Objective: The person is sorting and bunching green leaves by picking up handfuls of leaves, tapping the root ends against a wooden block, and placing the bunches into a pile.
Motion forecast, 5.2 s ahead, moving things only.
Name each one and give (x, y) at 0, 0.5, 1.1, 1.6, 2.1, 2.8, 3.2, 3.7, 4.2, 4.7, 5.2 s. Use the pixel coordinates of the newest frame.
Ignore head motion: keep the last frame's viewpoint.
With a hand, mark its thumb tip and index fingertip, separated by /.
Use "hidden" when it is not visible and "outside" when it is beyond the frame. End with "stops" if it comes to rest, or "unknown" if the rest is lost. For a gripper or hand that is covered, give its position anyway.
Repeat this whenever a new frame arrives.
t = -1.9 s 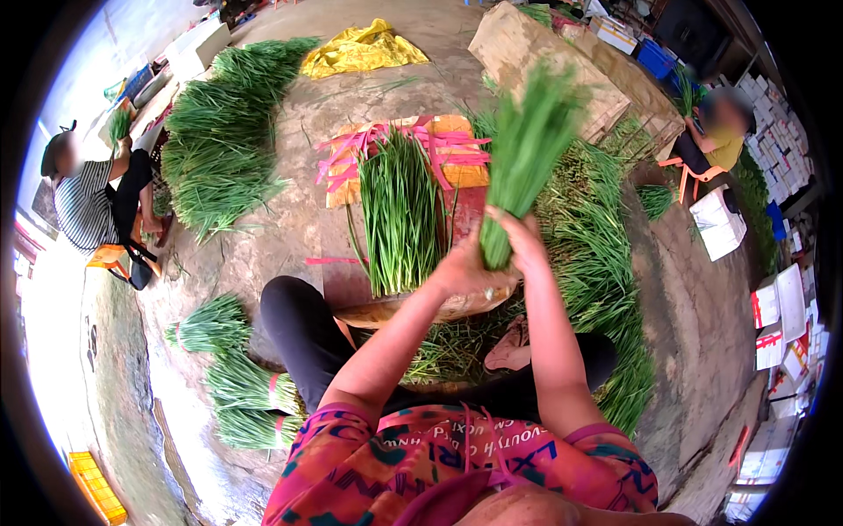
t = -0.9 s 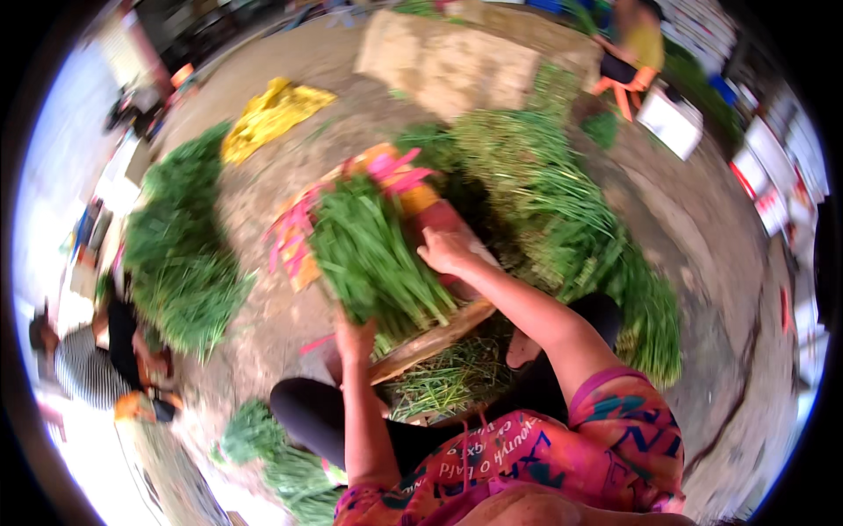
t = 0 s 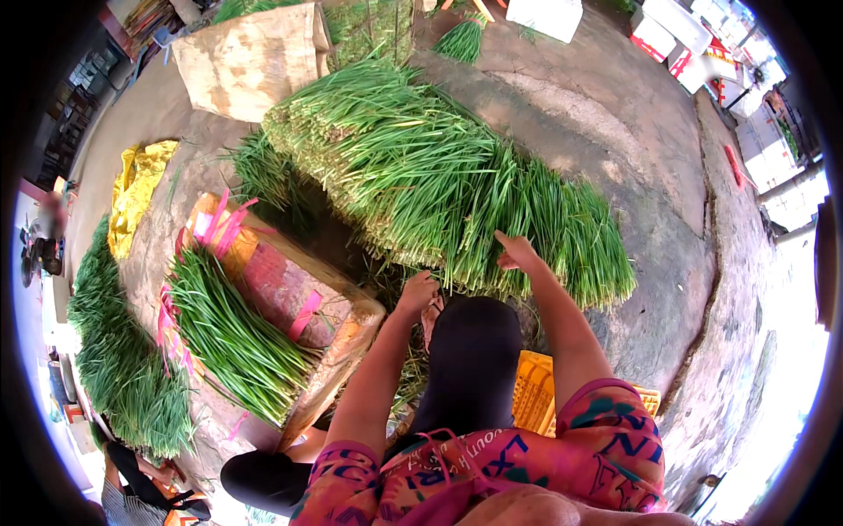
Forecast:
bunch of green leaves: (493, 221) (493, 224) (505, 225) (515, 224) (528, 223) (282, 224) (207, 324) (215, 239) (263, 181) (346, 219) (362, 216)
left hand: (439, 283)/(431, 271) (469, 296)/(465, 289) (504, 298)/(508, 276) (500, 259)/(505, 270) (509, 269)/(506, 277) (324, 297)/(338, 244) (230, 316)/(235, 294) (268, 306)/(222, 264) (311, 277)/(232, 219) (290, 313)/(259, 263) (314, 375)/(316, 372)
right hand: (500, 233)/(511, 247) (469, 262)/(506, 252) (490, 262)/(519, 246) (522, 268)/(531, 247) (549, 284)/(569, 245) (410, 294)/(378, 225) (317, 376)/(268, 289) (271, 321)/(249, 252) (253, 264)/(244, 222) (337, 214)/(300, 173) (348, 194)/(318, 161)

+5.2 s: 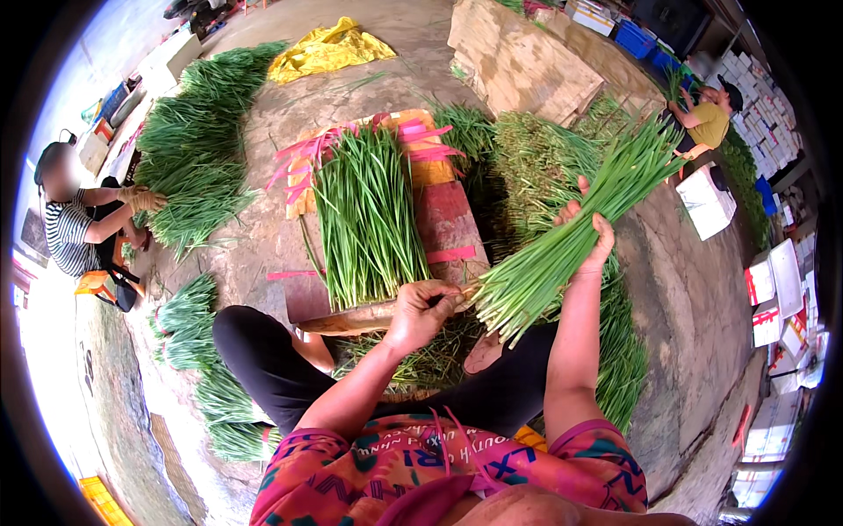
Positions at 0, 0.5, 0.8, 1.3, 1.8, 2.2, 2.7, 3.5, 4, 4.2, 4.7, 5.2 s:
bunch of green leaves: (576, 230) (576, 247) (569, 244) (569, 242) (585, 222) (587, 203) (597, 201) (561, 234) (552, 232) (554, 237) (561, 239) (567, 253)
left hand: (457, 293)/(460, 292) (450, 332)/(441, 290) (466, 306)/(471, 308) (474, 322)/(470, 303) (454, 307)/(461, 318) (471, 260)/(470, 262) (498, 249)/(484, 255) (415, 384)/(411, 371) (497, 281)/(498, 289) (489, 291)/(484, 307) (494, 280)/(490, 289) (499, 277)/(496, 252)
right hand: (598, 212)/(581, 179) (612, 213)/(592, 180) (604, 207)/(583, 180) (603, 207)/(591, 190) (591, 206)/(594, 188) (558, 197)/(564, 190) (552, 196)/(562, 191) (601, 208)/(593, 203) (591, 204)/(581, 200) (595, 207)/(588, 205) (603, 209)/(599, 201) (607, 214)/(602, 220)

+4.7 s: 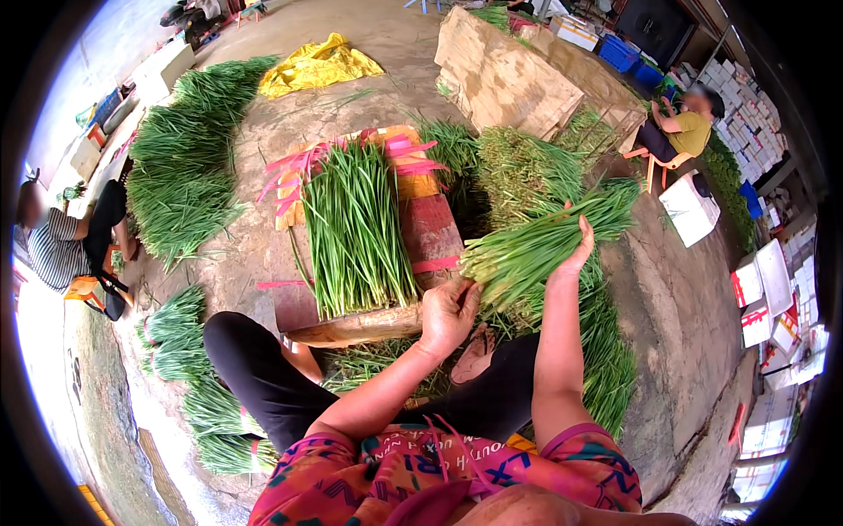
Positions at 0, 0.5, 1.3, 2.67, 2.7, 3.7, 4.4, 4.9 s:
bunch of green leaves: (543, 247) (549, 260) (563, 267) (570, 267) (573, 268) (535, 268) (550, 273) (562, 277)
left hand: (478, 286)/(475, 295) (482, 283)/(479, 259) (508, 296)/(514, 291) (422, 376)/(411, 354) (403, 388)/(393, 368) (475, 290)/(478, 295) (446, 205)/(448, 204) (417, 381)/(423, 356)
right hand: (583, 217)/(579, 209) (587, 222)/(582, 227) (594, 224)/(590, 229) (609, 230)/(591, 206) (609, 231)/(591, 206) (564, 229)/(530, 202) (581, 241)/(550, 213) (596, 233)/(572, 210)

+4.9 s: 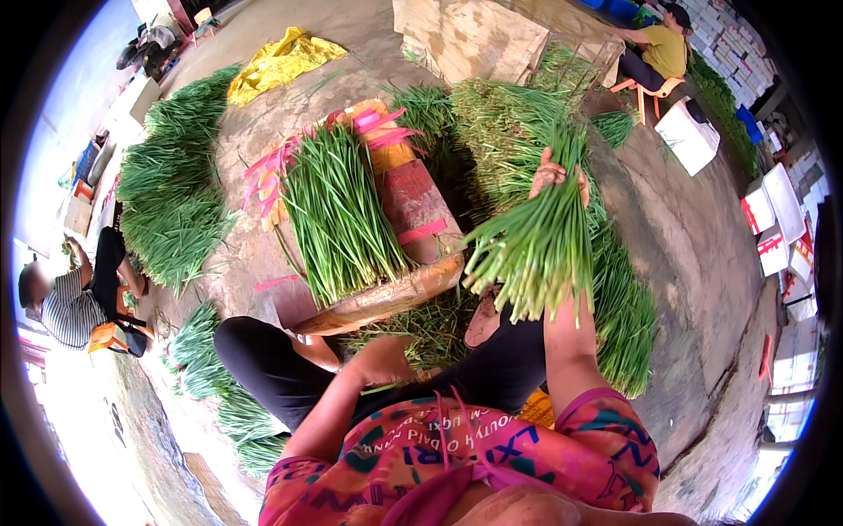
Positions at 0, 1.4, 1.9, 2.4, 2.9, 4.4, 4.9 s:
bunch of green leaves: (551, 224) (405, 203) (388, 218) (383, 224) (384, 216) (373, 219) (377, 213)
left hand: (419, 354)/(422, 328) (429, 290)/(427, 274) (424, 277)/(439, 266) (425, 296)/(439, 269) (430, 284)/(434, 279) (419, 280)/(429, 271) (424, 288)/(432, 285)
right hand: (580, 171)/(548, 150) (401, 169)/(400, 170) (411, 191)/(411, 202) (439, 263)/(441, 233) (446, 257)/(442, 227) (427, 258)/(440, 259) (412, 260)/(414, 255)

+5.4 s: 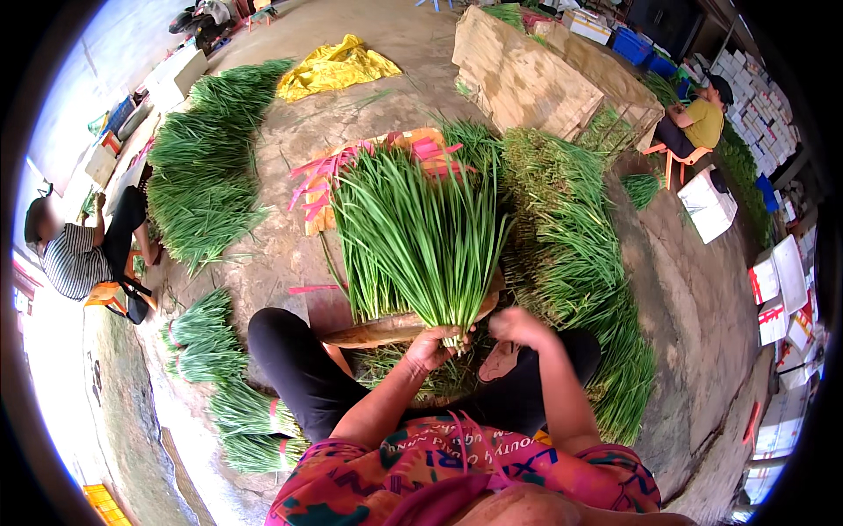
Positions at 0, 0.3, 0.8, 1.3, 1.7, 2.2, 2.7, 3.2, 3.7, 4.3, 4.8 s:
bunch of green leaves: (441, 247) (461, 245) (543, 227) (492, 168) (567, 184) (573, 221) (577, 222) (582, 213) (582, 217) (577, 228) (577, 244)
left hand: (456, 328)/(466, 321) (476, 333)/(476, 312) (496, 341)/(484, 272) (492, 241)/(477, 199) (550, 252)/(524, 181) (514, 315)/(508, 308) (508, 298)/(509, 289) (527, 276)/(526, 268) (521, 268)/(518, 266) (489, 264)/(486, 261) (493, 329)/(495, 331)
right hand: (514, 332)/(519, 325) (487, 329)/(485, 309) (521, 273)/(513, 257) (461, 252)/(472, 215) (532, 216)/(531, 182) (589, 224)/(557, 186) (592, 221)/(568, 187) (583, 221)/(564, 184) (583, 221)/(557, 188) (589, 221)/(570, 201) (610, 222)/(585, 197)

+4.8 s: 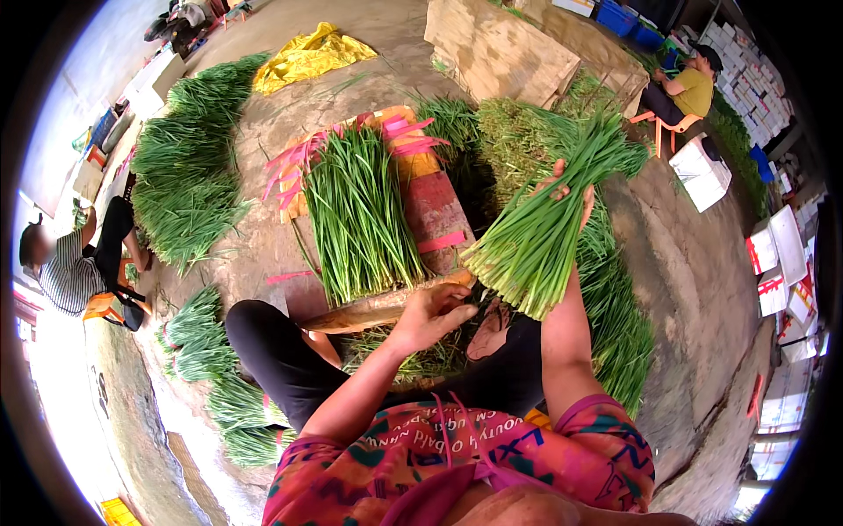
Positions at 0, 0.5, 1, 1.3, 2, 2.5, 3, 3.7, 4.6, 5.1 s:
bunch of green leaves: (556, 213) (556, 212) (543, 205) (544, 212) (416, 173) (359, 208) (345, 209) hidden hidden hidden
left hand: (467, 306)/(471, 308) (415, 369)/(412, 363) (478, 271)/(486, 259) (444, 242)/(447, 240) (298, 253)/(300, 251) (340, 248)/(328, 238) (353, 259)/(315, 246) (333, 254)/(302, 240) (531, 338)/(530, 332) (533, 361)/(541, 352)
right hand: (591, 188)/(562, 163) (594, 189)/(566, 164) (562, 183)/(527, 167) (574, 187)/(539, 168) (404, 141)/(393, 149) (331, 207)/(372, 197) (356, 228)/(364, 207) (625, 307)/(641, 306) (560, 335)/(584, 349) (556, 344)/(582, 347)

